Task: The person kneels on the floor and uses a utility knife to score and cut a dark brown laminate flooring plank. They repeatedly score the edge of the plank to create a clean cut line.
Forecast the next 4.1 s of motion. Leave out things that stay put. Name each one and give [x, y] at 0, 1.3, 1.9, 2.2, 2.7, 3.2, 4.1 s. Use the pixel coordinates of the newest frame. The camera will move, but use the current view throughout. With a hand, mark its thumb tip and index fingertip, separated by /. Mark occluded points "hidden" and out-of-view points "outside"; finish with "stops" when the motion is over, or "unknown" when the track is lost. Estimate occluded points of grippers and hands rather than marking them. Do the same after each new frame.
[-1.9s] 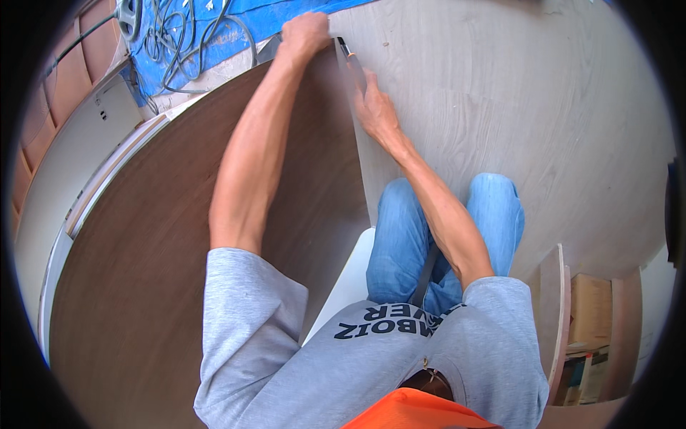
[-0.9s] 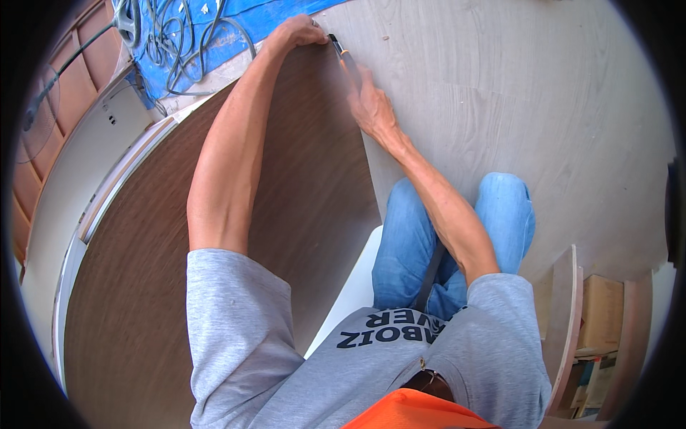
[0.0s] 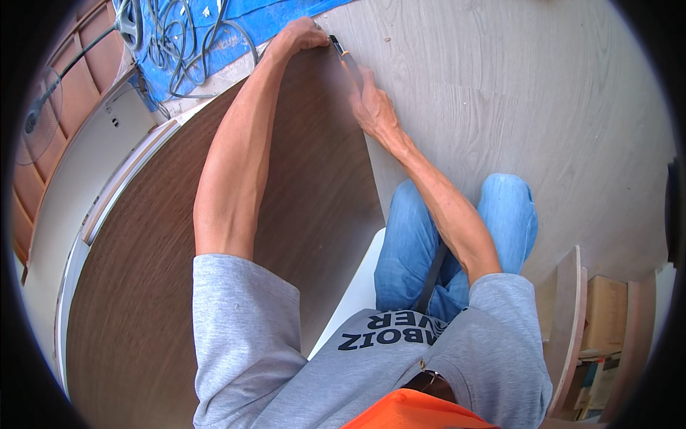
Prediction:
left hand: [325, 41]/[316, 40] [325, 40]/[321, 39] [325, 39]/[314, 38] [323, 41]/[313, 42] [343, 76]/[336, 64] [359, 80]/[348, 73] [365, 80]/[350, 74]

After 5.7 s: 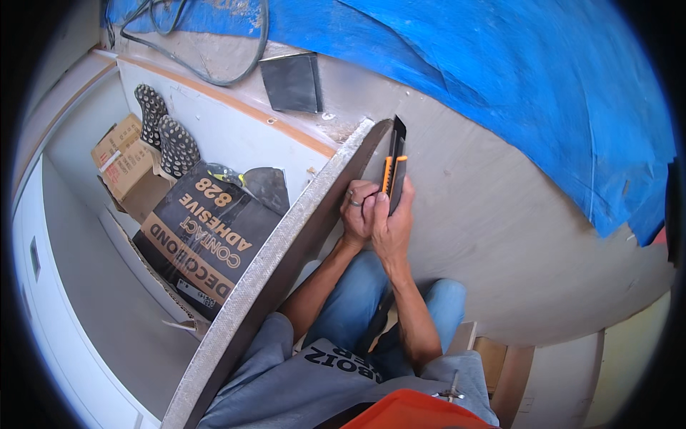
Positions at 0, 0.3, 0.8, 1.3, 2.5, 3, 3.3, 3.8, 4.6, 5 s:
orange and black utility knife: [394, 169] [387, 163] [390, 157] [391, 149] stops
left hand: [371, 196]/[375, 186] [366, 192]/[370, 182] [362, 183]/[374, 168] [395, 176]/[383, 165] [391, 171]/[378, 162] [392, 170]/[379, 162] [389, 167]/[379, 167] [387, 172]/[371, 165] [388, 173]/[372, 164] [388, 170]/[378, 169]
right hand: [384, 196]/[401, 171] [382, 193]/[397, 168] [382, 186]/[396, 160] [376, 185]/[393, 157] [371, 182]/[394, 156] [372, 181]/[392, 156] [370, 183]/[394, 156] [368, 187]/[391, 161] [367, 182]/[386, 157] [372, 182]/[391, 156]

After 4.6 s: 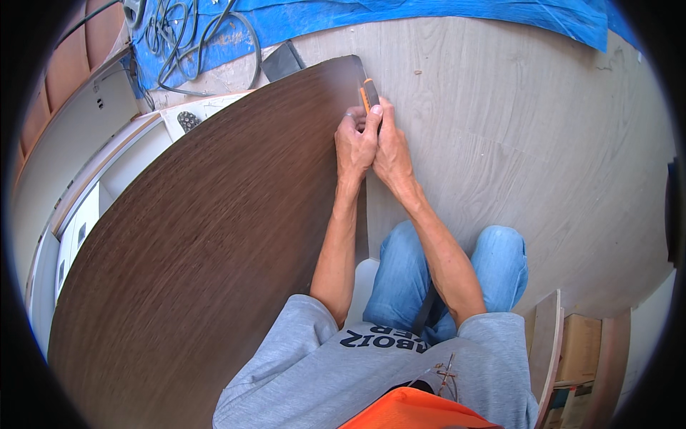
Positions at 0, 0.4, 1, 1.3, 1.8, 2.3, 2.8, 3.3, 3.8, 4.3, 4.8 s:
orange and black utility knife: [369, 91] [367, 89] [364, 86] [361, 87] [362, 90] [363, 92] [363, 95] [365, 97] [365, 100] [364, 104] [364, 109]
left hand: [378, 109]/[370, 116] [375, 104]/[374, 115] [371, 101]/[374, 112] [367, 101]/[370, 112] [368, 105]/[368, 117] [369, 106]/[371, 118] [369, 110]/[372, 124] [369, 111]/[372, 121] [370, 115]/[372, 125] [370, 120]/[370, 133] [370, 126]/[369, 137]
right hand: [364, 126]/[374, 100] [366, 121]/[376, 96] [363, 119]/[374, 93] [358, 121]/[370, 94] [356, 124]/[369, 99] [358, 125]/[370, 98] [360, 126]/[371, 101] [361, 127]/[368, 113] [363, 128]/[367, 119] [359, 135]/[368, 116] [361, 140]/[369, 121]

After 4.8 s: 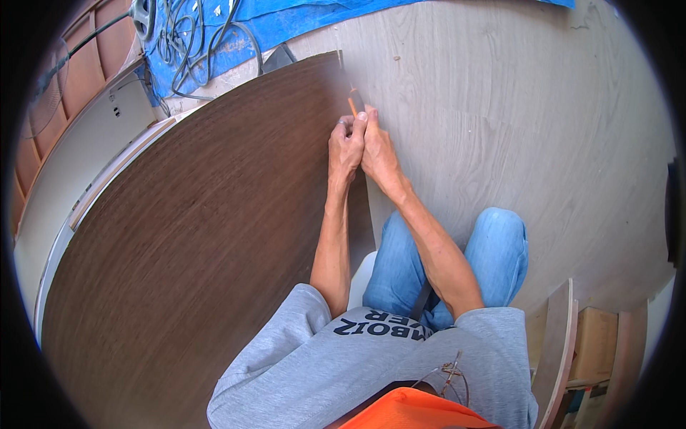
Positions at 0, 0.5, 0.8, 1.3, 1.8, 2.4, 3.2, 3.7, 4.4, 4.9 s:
orange and black utility knife: [356, 100] [356, 104] [356, 105] [358, 111] [359, 115] [373, 124] [356, 119] [355, 115] [362, 110] [351, 87]
left hand: [361, 115]/[364, 127] [362, 119]/[365, 130] [363, 121]/[364, 131] [364, 124]/[365, 136] [366, 131]/[367, 142] [329, 54]/[318, 43] [309, 56]/[301, 55] [316, 72]/[299, 65] [319, 70]/[306, 46] [318, 63]/[304, 59]
right hand: [353, 128]/[362, 110] [352, 132]/[362, 116] [353, 133]/[362, 117] [355, 137]/[363, 122] [357, 143]/[364, 129] [372, 148]/[382, 127] [355, 142]/[366, 122] [354, 138]/[365, 119] [362, 134]/[371, 114] [354, 107]/[363, 87]

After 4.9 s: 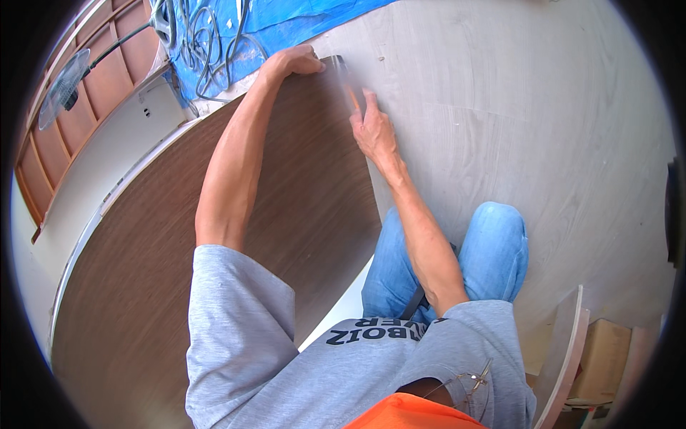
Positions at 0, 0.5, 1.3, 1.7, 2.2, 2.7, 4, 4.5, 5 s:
orange and black utility knife: [353, 92] [349, 85] [345, 81] [345, 80] [348, 85] [346, 80] [353, 93] [355, 98] [357, 104]
right hand: [357, 111]/[365, 91] [354, 106]/[359, 87] [351, 104]/[359, 85] [352, 104]/[361, 87] [355, 107]/[362, 91] [351, 102]/[359, 84] [358, 115]/[363, 99] [359, 120]/[366, 104] [361, 125]/[368, 110]

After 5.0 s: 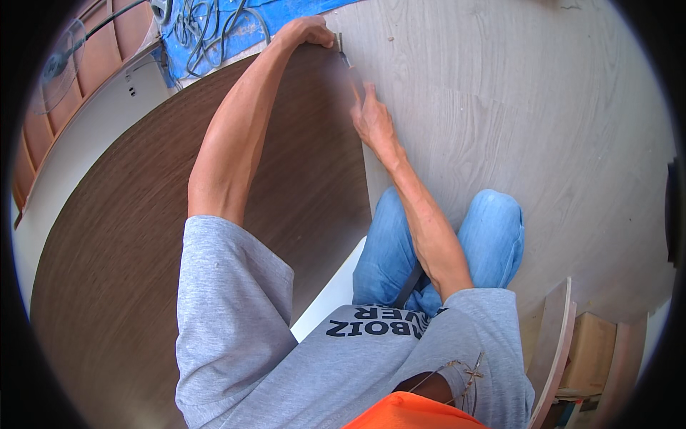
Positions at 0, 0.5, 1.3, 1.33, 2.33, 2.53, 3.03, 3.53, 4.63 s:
orange and black utility knife: [355, 82] [356, 92] [357, 100] [356, 102] [368, 62] [360, 60] [355, 59] stops
right hand: [357, 103]/[365, 88] [357, 110]/[365, 95] [357, 121]/[366, 104] [357, 121]/[366, 104] [370, 86]/[379, 69] [364, 84]/[374, 68] [360, 80]/[369, 64] stops

